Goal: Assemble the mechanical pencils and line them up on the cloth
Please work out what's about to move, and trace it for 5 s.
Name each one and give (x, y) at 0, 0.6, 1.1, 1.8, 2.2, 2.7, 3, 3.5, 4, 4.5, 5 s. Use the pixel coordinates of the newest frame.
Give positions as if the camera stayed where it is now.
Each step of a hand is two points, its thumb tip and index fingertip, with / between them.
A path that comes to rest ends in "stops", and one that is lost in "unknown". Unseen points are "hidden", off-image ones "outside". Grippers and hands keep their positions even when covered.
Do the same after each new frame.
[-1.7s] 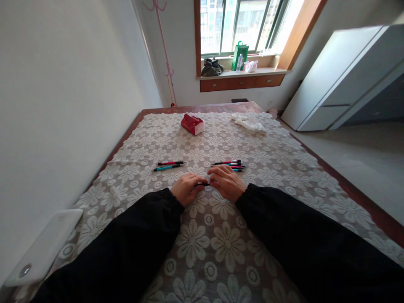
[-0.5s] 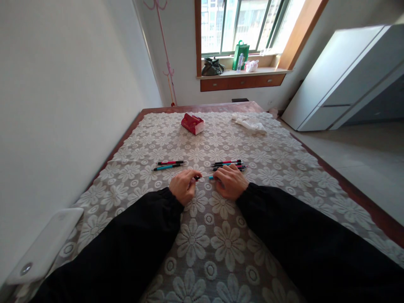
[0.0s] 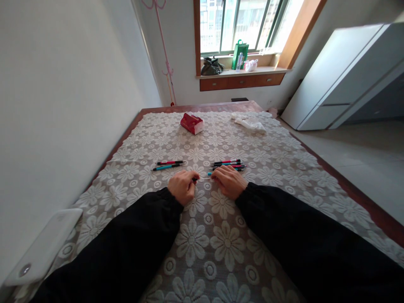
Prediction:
left hand: (191, 183)/(199, 180) (194, 184)/(203, 180) (192, 188)/(214, 178) (193, 188)/(215, 177) (193, 188)/(215, 179) (192, 189)/(212, 180) (191, 187)/(212, 179) (197, 189)/(213, 178) (195, 189)/(214, 180) (190, 188)/(211, 181) (187, 185)/(208, 176)
right hand: (215, 178)/(212, 180) (214, 178)/(211, 178) (216, 177)/(212, 173) (214, 178)/(213, 160) (215, 180)/(208, 165) (211, 180)/(207, 174) (210, 181)/(214, 182) (211, 180)/(212, 181) (211, 180)/(212, 181) (209, 185)/(211, 182) (216, 176)/(215, 175)

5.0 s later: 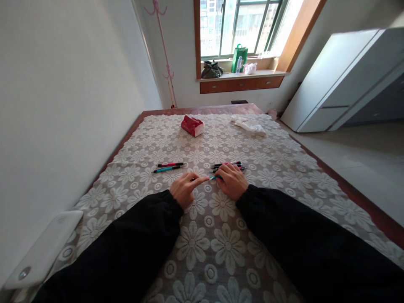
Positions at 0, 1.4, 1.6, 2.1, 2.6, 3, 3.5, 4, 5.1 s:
teal mechanical pencil with black grip: (213, 178) (214, 176) (214, 176) (213, 176) (210, 178) (206, 181) (207, 182) stops
left hand: (187, 187)/(208, 178) (188, 186)/(209, 179) (188, 186)/(209, 178) (188, 186)/(208, 178) (192, 183)/(207, 175) (200, 183)/(203, 179) (202, 185)/(204, 181) stops
right hand: (217, 178)/(216, 177) (219, 176)/(215, 175) (220, 175)/(214, 175) (219, 176)/(214, 175) (216, 178)/(211, 179) (210, 183)/(208, 181) (210, 185)/(207, 180) (209, 184)/(209, 183) (207, 188)/(209, 182)

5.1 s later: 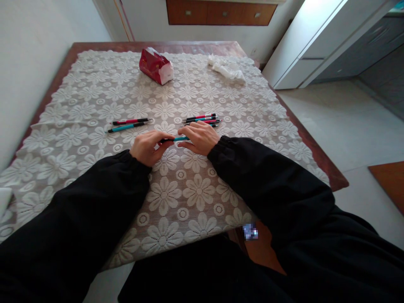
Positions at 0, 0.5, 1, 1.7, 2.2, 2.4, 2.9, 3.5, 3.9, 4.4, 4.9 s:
teal mechanical pencil with black grip: (179, 139) (177, 141) (178, 140) (180, 133) (180, 135) (179, 133) (179, 134) (174, 130) (176, 131) (180, 137) (185, 137)
left hand: (173, 142)/(174, 140) (173, 143)/(174, 142) (173, 142)/(172, 140) (166, 135)/(165, 140) (170, 137)/(167, 138) (164, 132)/(163, 138) (171, 139)/(167, 145) (164, 134)/(163, 133) (167, 136)/(166, 136) (172, 142)/(169, 139) (170, 140)/(170, 139)
right hand: (177, 143)/(180, 139) (177, 143)/(186, 143) (176, 144)/(181, 140) (181, 135)/(184, 136) (179, 137)/(184, 136) (180, 135)/(182, 130) (182, 134)/(183, 134) (193, 123)/(179, 129) (194, 124)/(182, 132) (182, 140)/(180, 136) (189, 137)/(187, 135)

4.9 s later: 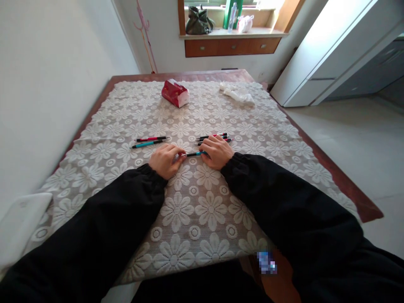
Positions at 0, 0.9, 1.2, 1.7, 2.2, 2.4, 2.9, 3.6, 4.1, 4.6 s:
teal mechanical pencil with black grip: (198, 154) (215, 145) stops
teal mechanical pencil with black grip: (148, 144) (148, 144) (148, 144) (148, 144) (148, 144) (148, 144) (148, 144) (148, 144) (153, 145) (183, 150)
left hand: (185, 157)/(185, 156) (189, 162)/(190, 146) (200, 158)/(191, 140) (205, 152)/(193, 136) (205, 152)/(193, 136) (205, 152)/(193, 136) (205, 151)/(194, 136) (206, 151)/(194, 136) (157, 147)/(156, 141) (184, 142)/(180, 132)
right hand: (202, 154)/(200, 153) (220, 148)/(225, 122) (221, 152)/(232, 131) (217, 151)/(229, 132) (217, 150)/(229, 132) (217, 149)/(229, 131) (218, 147)/(228, 131) (219, 147)/(232, 129) (208, 150)/(204, 132) (195, 156)/(193, 142)

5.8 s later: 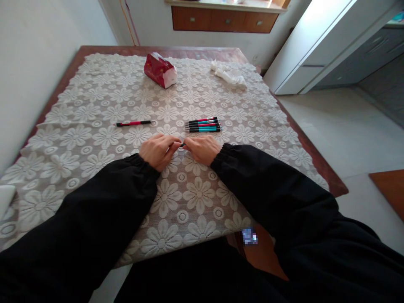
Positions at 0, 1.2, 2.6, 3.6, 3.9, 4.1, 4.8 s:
teal mechanical pencil with black grip: (183, 145) (182, 144) (187, 141) (188, 144) (188, 145) (188, 145) (191, 146)

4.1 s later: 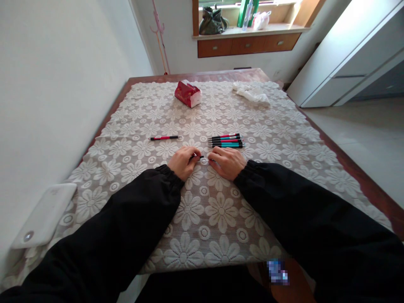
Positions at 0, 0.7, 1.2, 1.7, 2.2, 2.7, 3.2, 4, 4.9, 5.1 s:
teal mechanical pencil with black grip: (211, 160) (214, 161) (218, 154) (215, 158) (214, 155) (211, 156) (213, 153) (215, 149) stops
left hand: (197, 157)/(200, 157) (198, 160)/(202, 157) (198, 159)/(202, 158) (198, 160)/(202, 160) (196, 159)/(203, 159) (195, 156)/(202, 156) (187, 157)/(196, 155) (197, 160)/(198, 159) (189, 163)/(196, 155) (189, 162)/(197, 154)
right hand: (209, 160)/(210, 161) (213, 160)/(210, 160) (220, 154)/(215, 152) (217, 157)/(211, 156) (218, 156)/(211, 155) (212, 157)/(208, 158) (215, 159)/(211, 159) (220, 158)/(216, 157) (217, 154)/(214, 155) (217, 154)/(214, 155)

